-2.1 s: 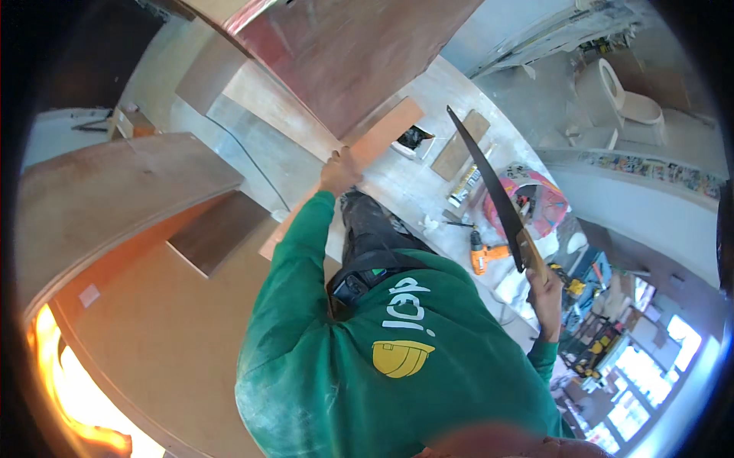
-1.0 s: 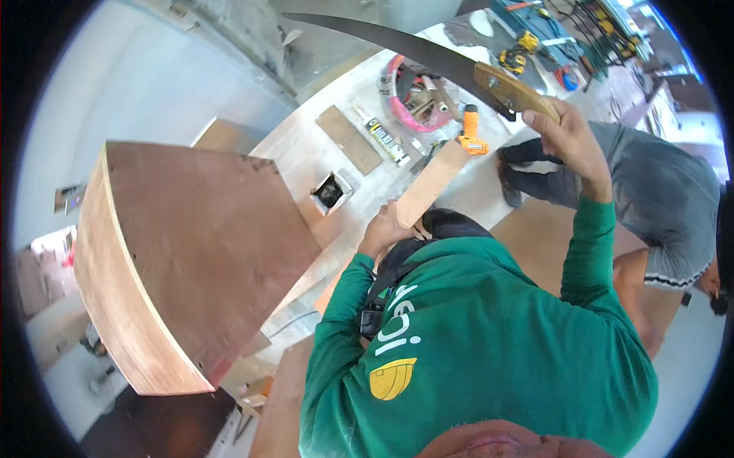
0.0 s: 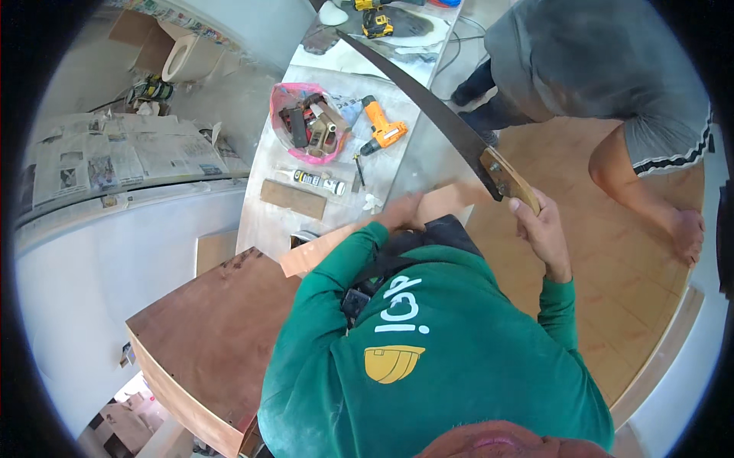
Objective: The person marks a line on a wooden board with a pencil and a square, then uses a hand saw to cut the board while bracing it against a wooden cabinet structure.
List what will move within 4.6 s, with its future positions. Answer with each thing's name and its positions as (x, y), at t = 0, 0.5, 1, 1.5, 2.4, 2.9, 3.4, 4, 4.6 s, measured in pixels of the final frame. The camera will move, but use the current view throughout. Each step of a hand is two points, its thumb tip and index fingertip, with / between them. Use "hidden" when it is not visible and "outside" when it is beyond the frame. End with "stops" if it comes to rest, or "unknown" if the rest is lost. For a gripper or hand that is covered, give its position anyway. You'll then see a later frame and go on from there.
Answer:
hand saw with wooden handle: (453, 128) (452, 180) (477, 180) (497, 183) (426, 189) (415, 189) (412, 191) (430, 194) (462, 220)
long narrow plywood strip: (384, 223) (409, 199) (402, 180) (379, 169) (367, 158) (364, 159) (359, 159) (355, 181) (378, 202)
left hand: (423, 232)/(419, 197) (413, 225)/(400, 195) (402, 212)/(381, 186) (380, 207)/(356, 185) (373, 195)/(349, 173) (370, 194)/(347, 175) (365, 196)/(343, 177) (344, 204)/(343, 206) (363, 203)/(366, 205)
right hand: (512, 200)/(508, 199) (491, 257)/(490, 256) (502, 260)/(501, 264) (500, 248)/(503, 256) (432, 260)/(440, 266) (426, 261)/(436, 263) (428, 258)/(438, 261) (443, 262)/(446, 260) (477, 264)/(478, 276)

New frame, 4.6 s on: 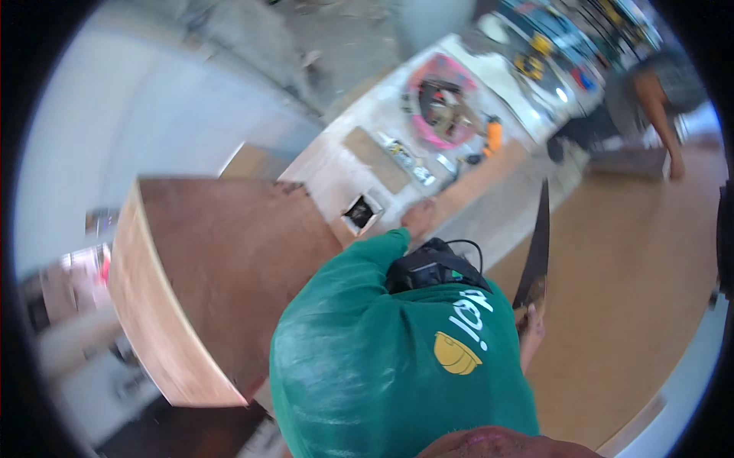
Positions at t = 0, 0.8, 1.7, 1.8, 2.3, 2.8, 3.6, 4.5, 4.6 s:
hand saw with wooden handle: (536, 261) (527, 265) (445, 295) (437, 293) (408, 310) (360, 361) hidden (289, 391) (290, 396)
long narrow plywood strip: (442, 206) (429, 298) (322, 371) (313, 380) (280, 396) (285, 379) (276, 382) (272, 401) (268, 400)
left hand: (430, 201)/(427, 204) (433, 291)/(427, 287) (307, 363)/(312, 367) (299, 373)/(304, 376) (264, 395)/(272, 395) (278, 372)/(280, 373) (278, 380)/(276, 371) (273, 396)/(272, 388) (272, 398)/(275, 390)
right hand: (534, 303)/(526, 314) (539, 271)/(543, 278) (462, 296)/(466, 297) (454, 290)/(460, 294) (413, 305)/(422, 312) (363, 363)/(365, 357) (282, 398)/(295, 388) (271, 406)/(281, 404) (272, 411)/(281, 408)

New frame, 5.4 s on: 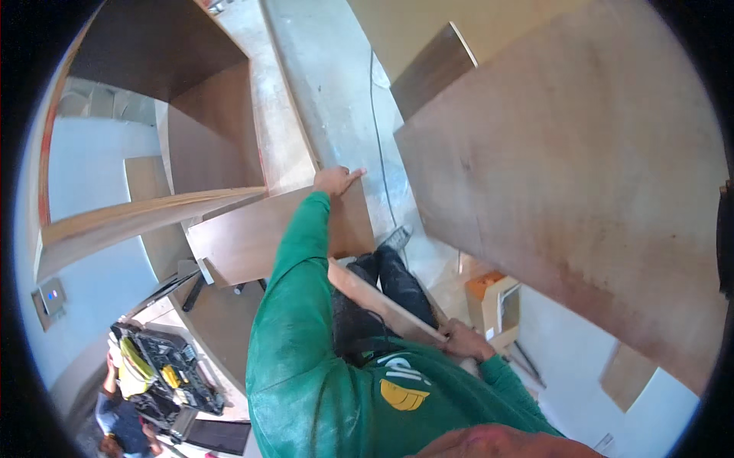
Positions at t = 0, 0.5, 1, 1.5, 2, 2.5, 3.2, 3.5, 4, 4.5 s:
hand saw with wooden handle: hidden hidden (490, 343) hidden hidden hidden hidden (466, 309) (478, 282) (461, 290)
long narrow plywood strip: (396, 315) (437, 325) (462, 321) (468, 289) (446, 273) (423, 257) (422, 286) (433, 266) (450, 254) (415, 263)
brown laminated plywood panel: (275, 232) (277, 231) (376, 245) (396, 98) (403, 13) (431, 57) (443, 85) (426, 74) stops
left hand: (365, 174)/(344, 184) (353, 175)/(337, 178) (336, 96)/(324, 134) unknown
right hand: (435, 344)/(437, 336) (465, 368)/(466, 365) (480, 359)/(481, 350) (461, 331)/(458, 326) (447, 328)/(452, 332) (443, 341)/(450, 350) (432, 344)/(440, 352) (448, 321)/(453, 324) (467, 306)/(468, 298) (446, 325)/(451, 312)

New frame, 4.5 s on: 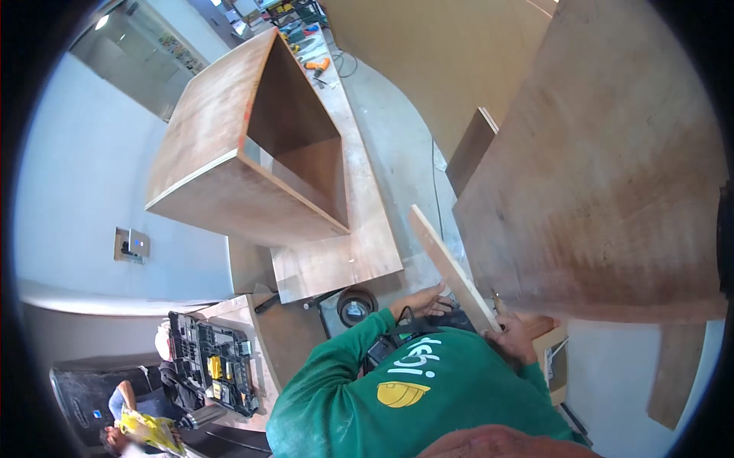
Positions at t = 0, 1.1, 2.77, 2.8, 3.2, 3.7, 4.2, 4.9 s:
hand saw with wooden handle: (497, 303) (457, 279) (413, 255) (412, 256) (412, 242) (414, 253) (416, 259) (419, 267)
long narrow plywood strip: (459, 281) (386, 292) (372, 251) (375, 250) (384, 252) stops
left hand: (441, 282)/(450, 293) (371, 273)/(348, 281) (381, 261)/(369, 240) (385, 259)/(374, 235) (399, 258)/(396, 233) (400, 231)/(394, 233) stops
right hand: (484, 333)/(489, 326) (475, 312)/(480, 311) (429, 288)/(438, 280) (427, 289)/(437, 282) (425, 274)/(433, 268) (425, 283)/(432, 278) (428, 295)/(436, 286) (435, 305)/(441, 295)

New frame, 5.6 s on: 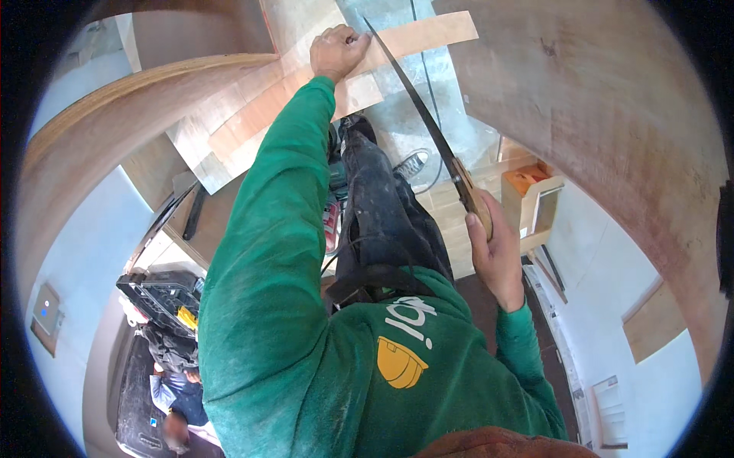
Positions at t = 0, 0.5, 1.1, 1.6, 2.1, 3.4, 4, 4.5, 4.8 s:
hand saw with wooden handle: (435, 132) (423, 113) (398, 66) (411, 80) (453, 124) (447, 140) (412, 86) (401, 57) (435, 133)
left hand: (369, 37)/(354, 42) (368, 37)/(355, 43) (357, 37)/(351, 37) (350, 56)/(337, 61) stops
right hand: (471, 211)/(477, 185) (462, 193)/(468, 169) (428, 123)/(438, 112) (446, 143)/(452, 130) (491, 218)/(498, 193) (489, 223)/(493, 201) (444, 150)/(450, 136) (423, 105)/(429, 98) (465, 217)/(475, 193)

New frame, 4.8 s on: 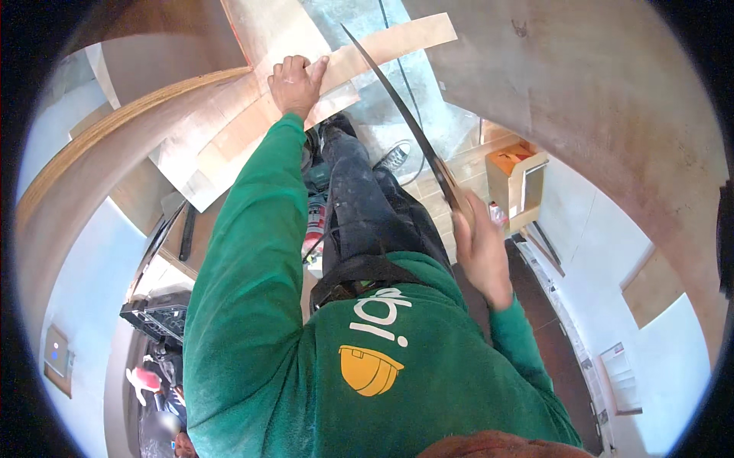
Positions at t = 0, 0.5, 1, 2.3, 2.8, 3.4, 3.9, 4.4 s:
hand saw with wooden handle: (415, 128) (376, 60) (372, 54) (376, 63) (413, 121) (420, 129) (398, 104) (371, 54)
right hand: (452, 208)/(460, 183) (408, 119)/(414, 105) (404, 115)/(409, 103) (414, 125)/(417, 114) (462, 205)/(465, 181) (466, 220)/(473, 192) (449, 186)/(453, 162) (412, 114)/(415, 103)

